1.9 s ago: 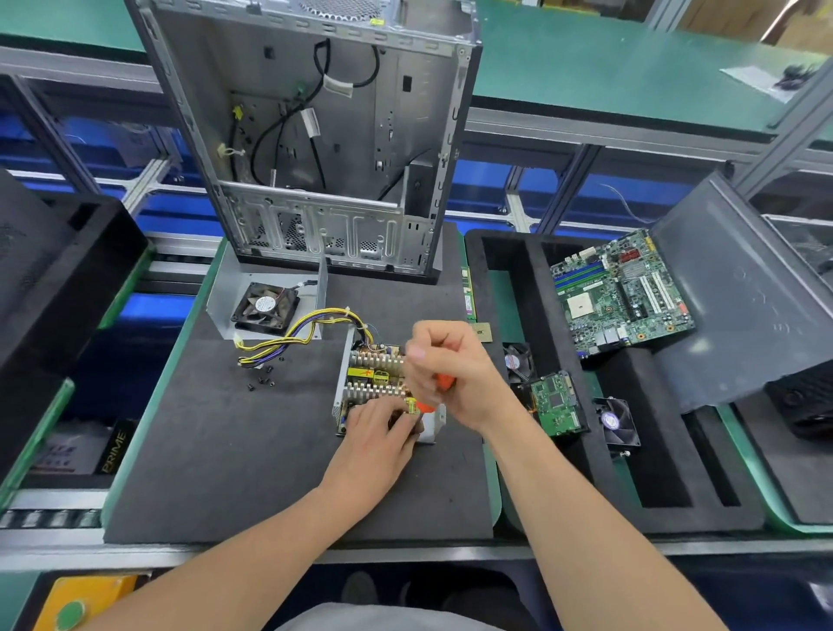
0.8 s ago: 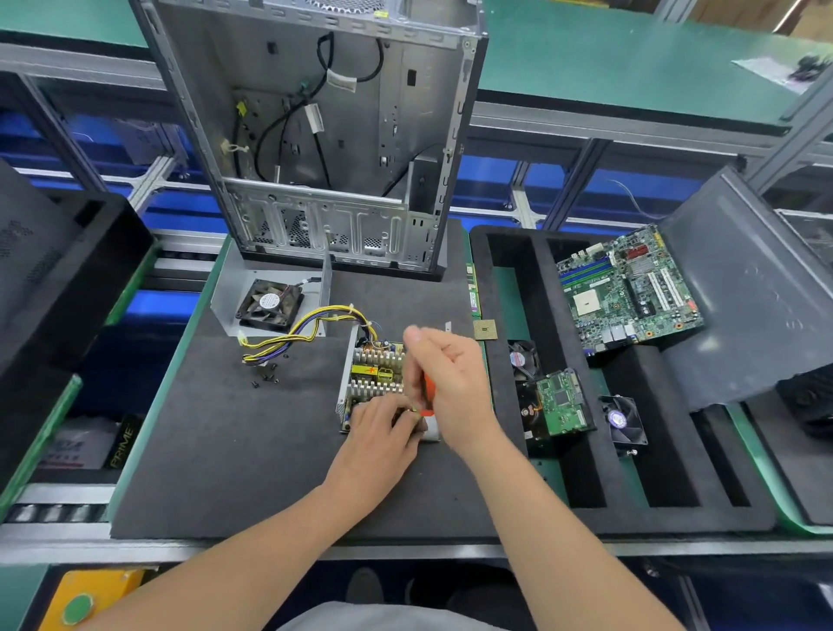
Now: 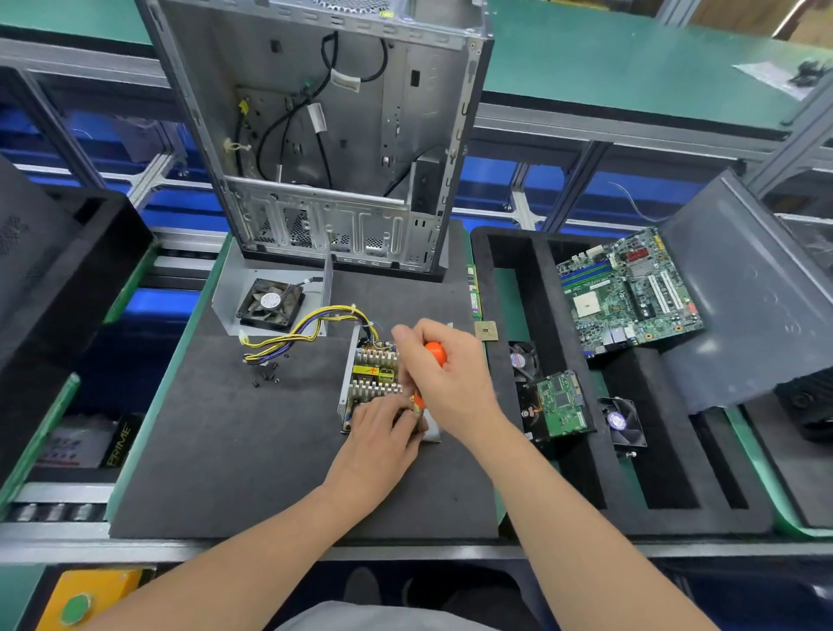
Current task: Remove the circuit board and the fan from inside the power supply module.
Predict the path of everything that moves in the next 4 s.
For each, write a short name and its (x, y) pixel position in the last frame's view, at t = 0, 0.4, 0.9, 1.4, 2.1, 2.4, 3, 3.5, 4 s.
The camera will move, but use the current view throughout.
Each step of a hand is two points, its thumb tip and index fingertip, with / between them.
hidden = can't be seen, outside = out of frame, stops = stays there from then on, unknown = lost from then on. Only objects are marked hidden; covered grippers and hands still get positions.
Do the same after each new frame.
orange and black screwdriver: (426, 381) (422, 382) (426, 389) (442, 385) (453, 378) (428, 376) (382, 377) (359, 394) (356, 390)
left hand: (412, 431)/(412, 421) (412, 452)/(410, 408) (406, 445)/(411, 406) (410, 445)/(412, 419) (399, 472)/(388, 464) (273, 403)/(264, 401) (316, 430)/(312, 404) (347, 430)/(324, 415) (346, 431)/(323, 417)
right hand: (399, 330)/(417, 372) (400, 369)/(434, 358) (415, 377)/(413, 376) (442, 385)/(434, 375) (450, 375)/(449, 362) (426, 374)/(425, 362) (386, 376)/(384, 364) (361, 390)/(358, 382) (358, 387)/(351, 379)

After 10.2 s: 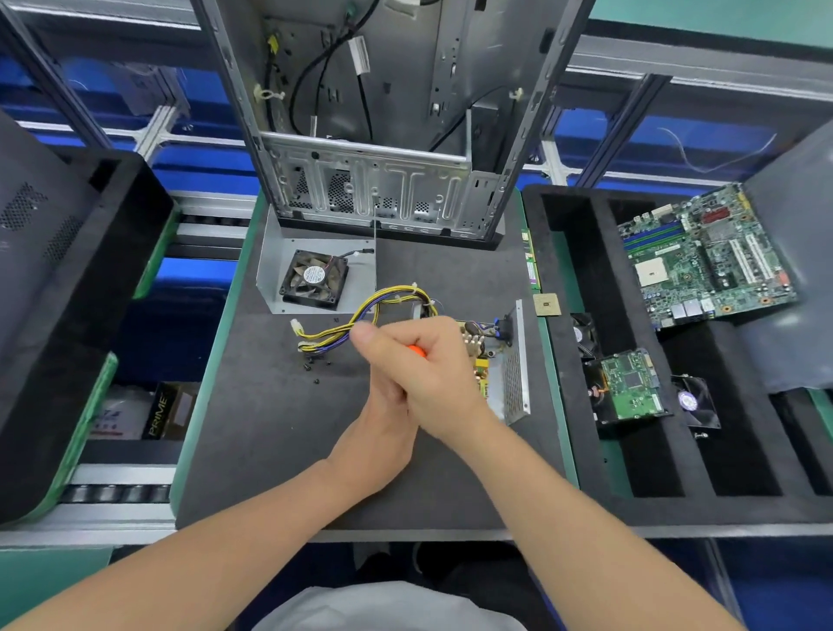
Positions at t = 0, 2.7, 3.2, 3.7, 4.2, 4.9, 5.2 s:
orange and black screwdriver: (414, 358) (408, 356) (423, 374) (428, 386) (425, 385) (427, 382) (427, 391)
right hand: (360, 330)/(402, 392) (359, 335)/(390, 372) (393, 395)/(408, 370) (440, 388)/(431, 384) (415, 373)/(414, 362) (404, 371)/(417, 362) (437, 393)/(421, 397)

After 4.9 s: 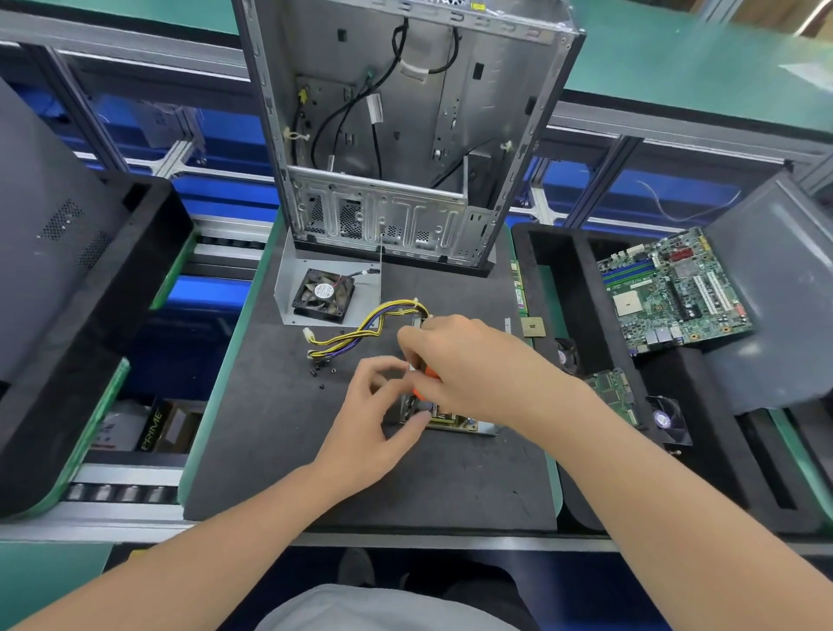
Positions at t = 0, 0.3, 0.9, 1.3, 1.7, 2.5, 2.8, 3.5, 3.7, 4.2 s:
left hand: (425, 412)/(426, 390) (426, 398)/(431, 405) (427, 395)/(432, 396) (431, 389)/(426, 392) (417, 395)/(432, 392) (423, 395)/(428, 392) (398, 400)/(419, 377) (405, 424)/(394, 415) (406, 423)/(394, 415) (407, 417)/(392, 413)
right hand: (407, 367)/(418, 359) (435, 387)/(421, 389) (395, 349)/(430, 339) (422, 381)/(416, 365) (390, 366)/(419, 348) (405, 379)/(412, 359) (415, 358)/(427, 354) (429, 361)/(436, 359) stops

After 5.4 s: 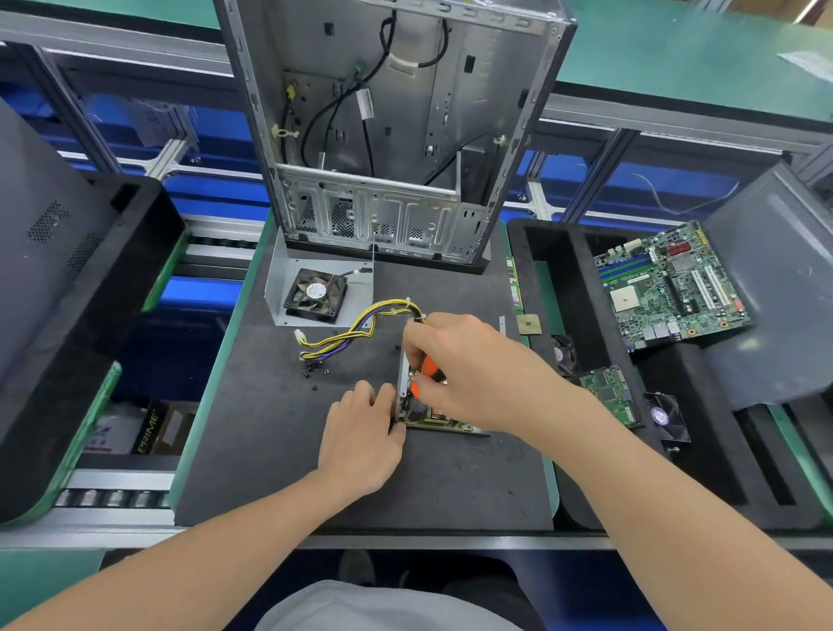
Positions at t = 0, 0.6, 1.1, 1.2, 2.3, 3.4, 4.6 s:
right hand: (418, 373)/(419, 365) (418, 372)/(421, 364) (421, 371)/(425, 363) (424, 379)/(415, 373) (421, 377)/(406, 378) (397, 371)/(420, 352) (426, 376)/(397, 367)

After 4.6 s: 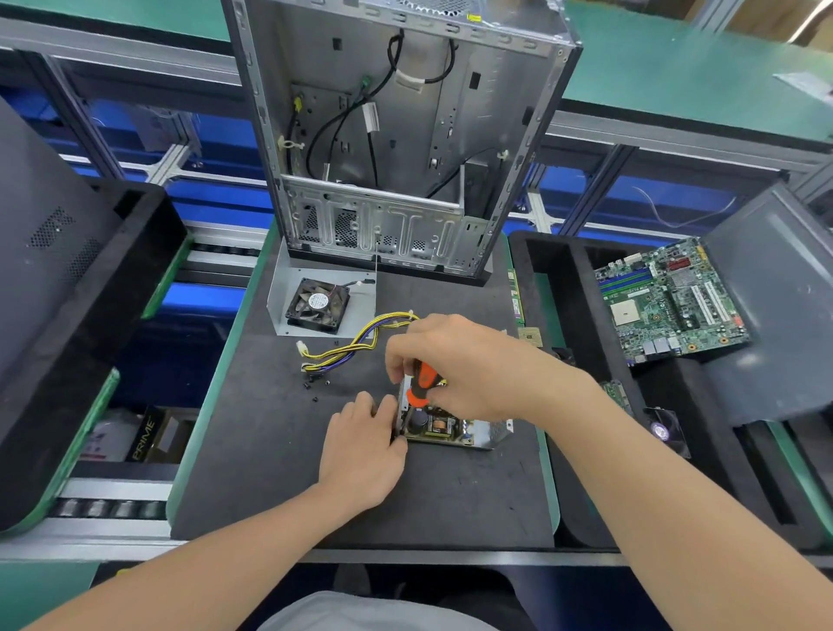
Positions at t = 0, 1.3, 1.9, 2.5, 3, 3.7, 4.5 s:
orange and black screwdriver: (422, 386) (427, 392) (426, 387) (431, 385) (428, 388) (439, 394) (451, 371)
right hand: (429, 391)/(401, 381) (447, 390)/(414, 401) (433, 387)/(417, 383) (438, 384)/(419, 377) (428, 380)/(413, 377) (440, 381)/(434, 379) (431, 369)/(452, 354)

